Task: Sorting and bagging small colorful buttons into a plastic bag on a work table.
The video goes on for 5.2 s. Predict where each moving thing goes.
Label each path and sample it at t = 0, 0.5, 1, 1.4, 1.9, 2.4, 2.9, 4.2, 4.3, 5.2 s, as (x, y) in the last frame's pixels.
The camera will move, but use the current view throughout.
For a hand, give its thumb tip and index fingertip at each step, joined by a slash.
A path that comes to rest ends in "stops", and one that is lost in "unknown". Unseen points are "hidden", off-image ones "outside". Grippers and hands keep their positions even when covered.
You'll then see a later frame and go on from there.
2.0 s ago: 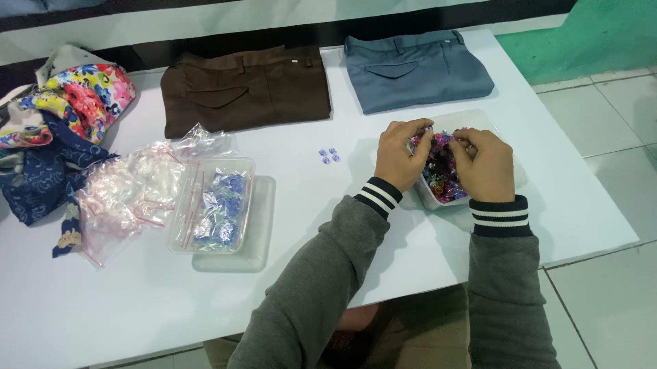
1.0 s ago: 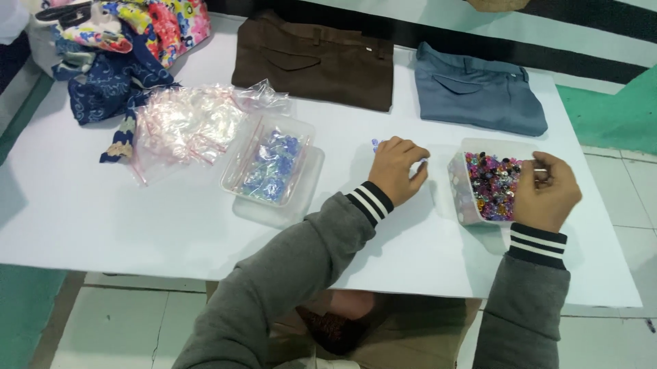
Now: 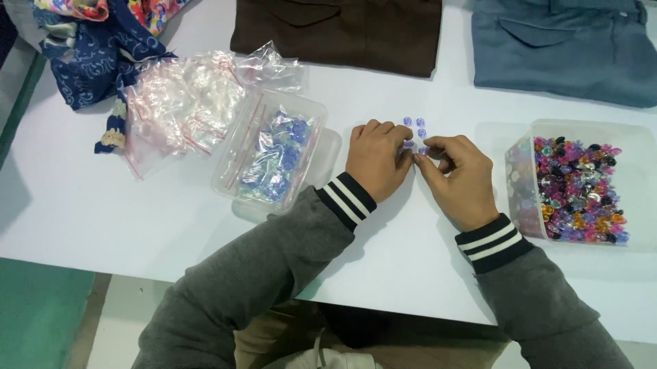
left hand: (404, 154)/(408, 142) (408, 152)/(412, 145) (410, 152)/(411, 143) (406, 151)/(409, 145) (410, 150)/(408, 113) (414, 172)/(404, 122) (412, 175)/(405, 121) (420, 202)/(410, 219) (433, 203)/(419, 223) (568, 222)/(570, 222)
right hand: (419, 155)/(424, 146) (429, 150)/(428, 142) (431, 148)/(433, 143) (426, 149)/(425, 146) (431, 152)/(445, 126) (408, 157)/(430, 124) (409, 158)/(427, 123) (447, 202)/(470, 233) (448, 208)/(469, 241) (488, 262)/(504, 304)

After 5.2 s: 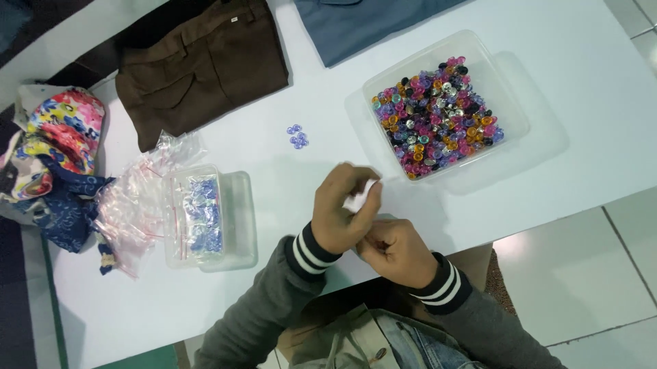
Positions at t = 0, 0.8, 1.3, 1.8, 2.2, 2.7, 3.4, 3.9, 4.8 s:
left hand: (376, 180)/(377, 179) (433, 111)/(432, 110) (381, 123)/(397, 134) (375, 131)/(386, 129) (384, 127)/(389, 112) (400, 126)/(402, 118) (394, 116)/(401, 100) (392, 118)/(402, 101) (351, 142)/(349, 129)
right hand: (355, 231)/(380, 258) (360, 247)/(392, 260) (343, 245)/(373, 262) (452, 152)/(453, 137) (441, 112)/(443, 102) (402, 127)/(395, 113) (446, 119)/(444, 93) (445, 125)/(445, 111) (433, 105)/(422, 94)

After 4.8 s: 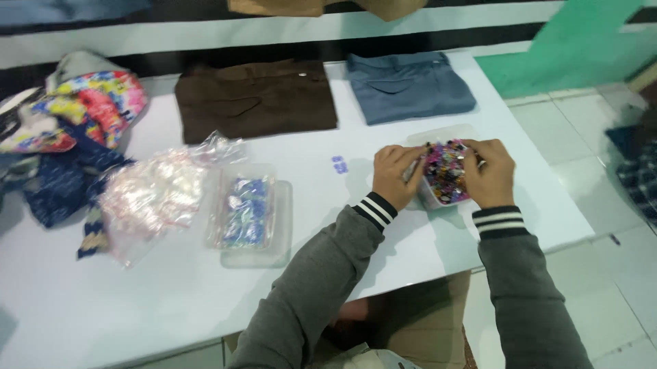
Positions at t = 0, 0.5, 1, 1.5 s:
translucent blue-purple button: hidden (367, 177) (348, 174) (349, 171)
left hand: (423, 160)/(426, 150) (351, 191)/(347, 190) (339, 181)/(334, 178) (340, 179)/(338, 176)
right hand: (471, 151)/(463, 144) (365, 181)/(366, 177) (349, 176)/(350, 174) (351, 173)/(352, 169)

